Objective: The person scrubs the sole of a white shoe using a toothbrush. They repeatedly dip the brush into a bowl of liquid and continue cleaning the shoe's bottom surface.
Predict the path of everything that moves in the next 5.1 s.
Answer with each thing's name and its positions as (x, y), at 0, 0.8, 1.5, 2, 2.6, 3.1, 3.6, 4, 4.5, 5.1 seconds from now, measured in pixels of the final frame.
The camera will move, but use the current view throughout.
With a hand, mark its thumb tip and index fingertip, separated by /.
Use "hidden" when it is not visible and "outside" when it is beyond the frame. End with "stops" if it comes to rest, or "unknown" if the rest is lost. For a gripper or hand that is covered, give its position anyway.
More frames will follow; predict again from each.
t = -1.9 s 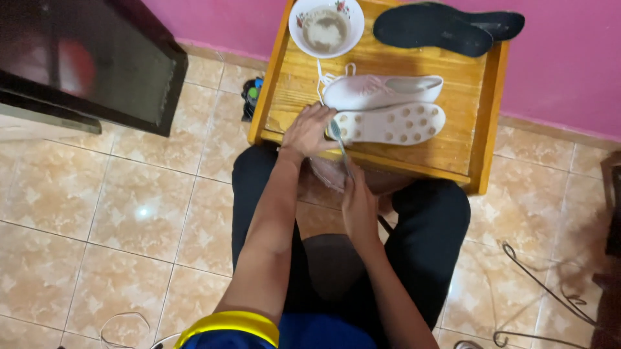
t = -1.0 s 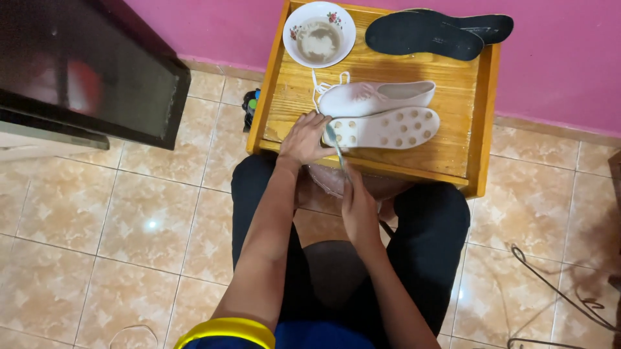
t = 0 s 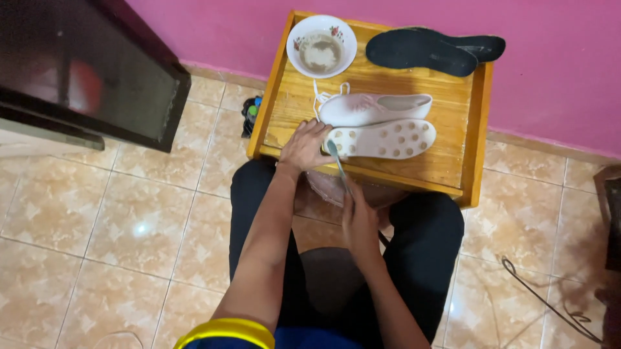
teal toothbrush: (343, 172) (339, 169) (361, 174) (346, 173) (344, 166) (347, 173) (347, 163) (351, 172) (338, 165) (333, 165)
right hand: (347, 198)/(344, 176) (349, 193)/(345, 172) (371, 194)/(365, 178) (348, 200)/(346, 182) (342, 194)/(347, 175) (351, 201)/(351, 180) (348, 187)/(348, 168) (356, 197)/(354, 180) (343, 192)/(342, 173) (334, 191)/(338, 175)

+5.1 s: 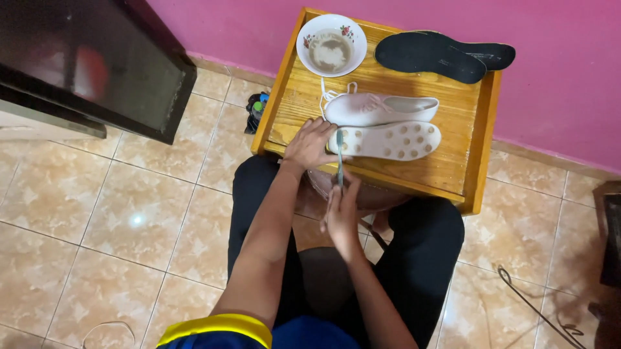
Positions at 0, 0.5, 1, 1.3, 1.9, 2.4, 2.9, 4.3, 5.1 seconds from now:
teal toothbrush: (340, 162) (340, 157) (339, 171) (339, 167) (340, 161) (338, 164) (337, 171) (342, 167) (357, 175)
right hand: (340, 188)/(344, 172) (339, 184)/(345, 168) (339, 198)/(342, 184) (339, 192)/(342, 179) (341, 185)/(343, 171) (340, 186)/(342, 169) (339, 196)/(343, 175) (346, 192)/(345, 172) (373, 197)/(367, 183)

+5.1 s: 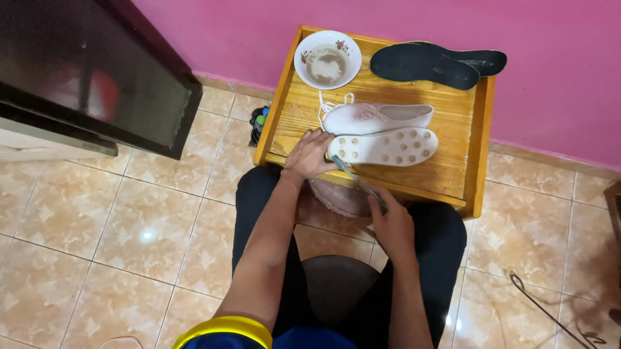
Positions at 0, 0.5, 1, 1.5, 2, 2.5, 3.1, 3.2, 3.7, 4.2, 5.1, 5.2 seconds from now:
teal toothbrush: (357, 179) (350, 175) (343, 170) (347, 175) (345, 176) (341, 160) (370, 175) (364, 167) (374, 152) (367, 148) (364, 150) (374, 153)
right hand: (373, 200)/(367, 186) (361, 195)/(357, 181) (350, 189)/(348, 176) (359, 195)/(354, 179) (354, 198)/(352, 180) (345, 184)/(346, 168) (386, 190)/(379, 177) (379, 182)/(371, 167) (394, 162)/(385, 156) (387, 156)/(376, 146) (382, 158)/(374, 153) (392, 162)/(385, 156)

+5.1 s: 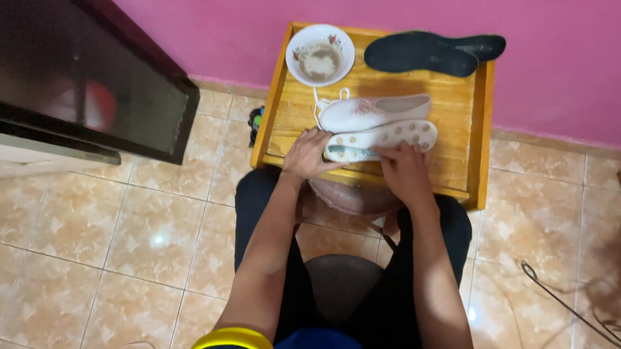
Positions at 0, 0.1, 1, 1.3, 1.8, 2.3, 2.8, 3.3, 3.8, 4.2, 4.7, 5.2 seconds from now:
teal toothbrush: (363, 150) (374, 153) (366, 148) (364, 149) (381, 147) (368, 150) (376, 153) (357, 145) (366, 139) (364, 142) (370, 164) (359, 164)
right hand: (382, 158)/(374, 152) (392, 161)/(386, 156) (386, 155)/(372, 146) (384, 155)/(371, 145) (398, 159)/(389, 146) (388, 157)/(374, 147) (392, 166)/(383, 154) (376, 165)/(364, 149) (388, 152)/(378, 142) (383, 153)/(373, 145) (383, 187)/(377, 183) (363, 190)/(366, 172)

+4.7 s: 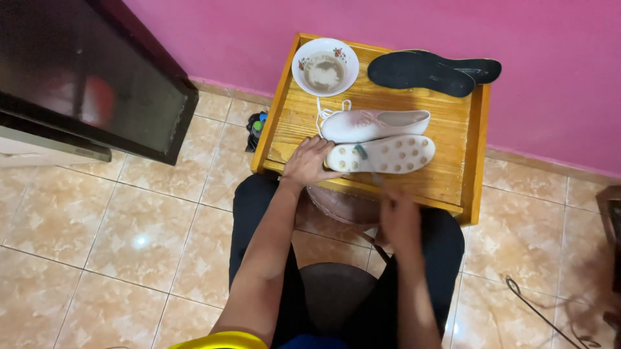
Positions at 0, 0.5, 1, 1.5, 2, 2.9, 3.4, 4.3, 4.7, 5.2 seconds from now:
teal toothbrush: (374, 173) (363, 173) (357, 195) (352, 176) (348, 184) (352, 172) (349, 164) (349, 165) (360, 165) (362, 171)
white shoe with studded sole: (380, 155) (381, 152) (381, 152) (383, 151) (383, 153) (383, 151) (382, 152) (379, 151) (393, 154) (398, 151)
left hand: (346, 174)/(332, 147) (347, 170)/(333, 143) (344, 172)/(333, 145) (348, 171)/(335, 143) (347, 174)/(336, 146) (347, 171)/(334, 145) (347, 172)/(334, 146) (344, 173)/(332, 146) (350, 173)/(349, 140) (357, 173)/(356, 137)
right hand: (386, 196)/(379, 191) (366, 197)/(369, 181) (357, 224)/(364, 203) (348, 206)/(355, 183) (345, 213)/(351, 197) (351, 198)/(354, 184) (352, 191)/(353, 171) (352, 191)/(353, 168) (357, 194)/(361, 172) (361, 203)/(365, 175)

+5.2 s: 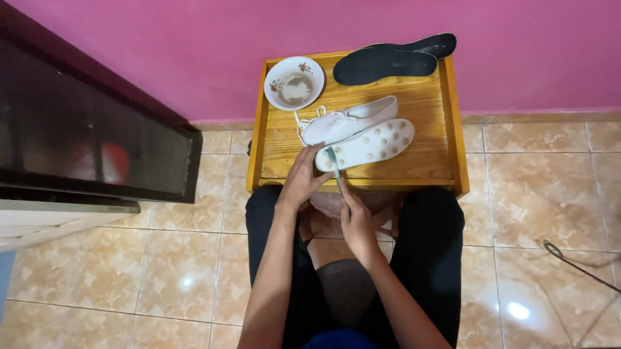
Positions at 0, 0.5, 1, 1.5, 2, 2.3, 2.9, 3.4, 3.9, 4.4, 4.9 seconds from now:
teal toothbrush: (337, 174) (329, 179) (324, 169) (326, 174) (326, 184) (323, 172) (323, 177) (323, 170) (322, 171) (325, 182) (322, 177)
white shoe with studded sole: (366, 146) (354, 147) (352, 147) stops
left hand: (333, 177)/(324, 143) (323, 179)/(315, 147) (322, 177)/(313, 148) (321, 178)/(310, 147) (318, 177)/(308, 147) (320, 178)/(310, 147) (319, 179)/(308, 148) (320, 180)/(309, 148) (319, 179)/(307, 147) (317, 178)/(304, 145) (317, 177)/(304, 143)
right hand: (344, 204)/(341, 177) (336, 209)/(334, 183) (330, 198)/(328, 174) (331, 204)/(329, 179) (335, 211)/(332, 186) (330, 200)/(327, 177) (332, 207)/(329, 181) (330, 199)/(327, 173) (328, 201)/(326, 174) (332, 211)/(329, 184) (330, 207)/(327, 181)

